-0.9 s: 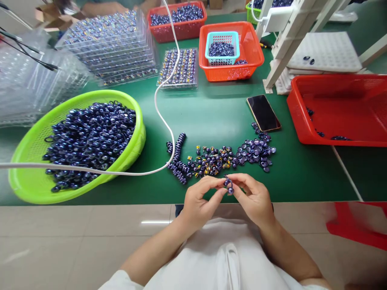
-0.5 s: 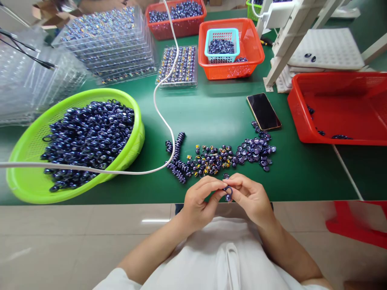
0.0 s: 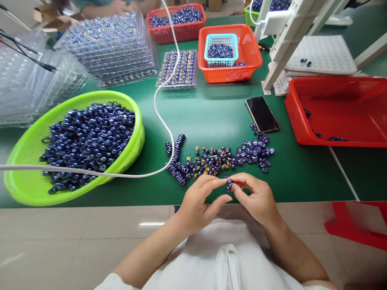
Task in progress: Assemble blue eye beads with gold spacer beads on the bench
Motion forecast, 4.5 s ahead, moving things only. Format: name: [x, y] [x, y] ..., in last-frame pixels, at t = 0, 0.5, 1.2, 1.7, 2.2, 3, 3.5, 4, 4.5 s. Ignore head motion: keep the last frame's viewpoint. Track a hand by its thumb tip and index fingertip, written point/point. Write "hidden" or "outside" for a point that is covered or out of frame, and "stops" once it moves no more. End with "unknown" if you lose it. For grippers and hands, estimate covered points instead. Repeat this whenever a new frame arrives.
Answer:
blue eye bead assembly: [229, 185] [228, 194] [226, 196] [215, 194] hidden hidden hidden hidden hidden
blue eye bead with gold spacer: hidden hidden hidden hidden hidden [215, 175] [222, 175] [227, 190] [234, 193]
left hand: [227, 195]/[230, 184] [227, 186]/[226, 189] [236, 207]/[238, 191] [225, 206]/[223, 183] [111, 144]/[91, 131] [213, 180]/[216, 168] [220, 178]/[223, 173] [227, 186]/[231, 186] [233, 191]/[232, 186]
right hand: [232, 186]/[229, 182] [231, 192]/[227, 184] [229, 203]/[223, 202] [219, 198]/[209, 190] [238, 178]/[230, 173] [222, 176]/[219, 176] [228, 176]/[227, 179] [235, 189]/[234, 189] [226, 201]/[230, 185]

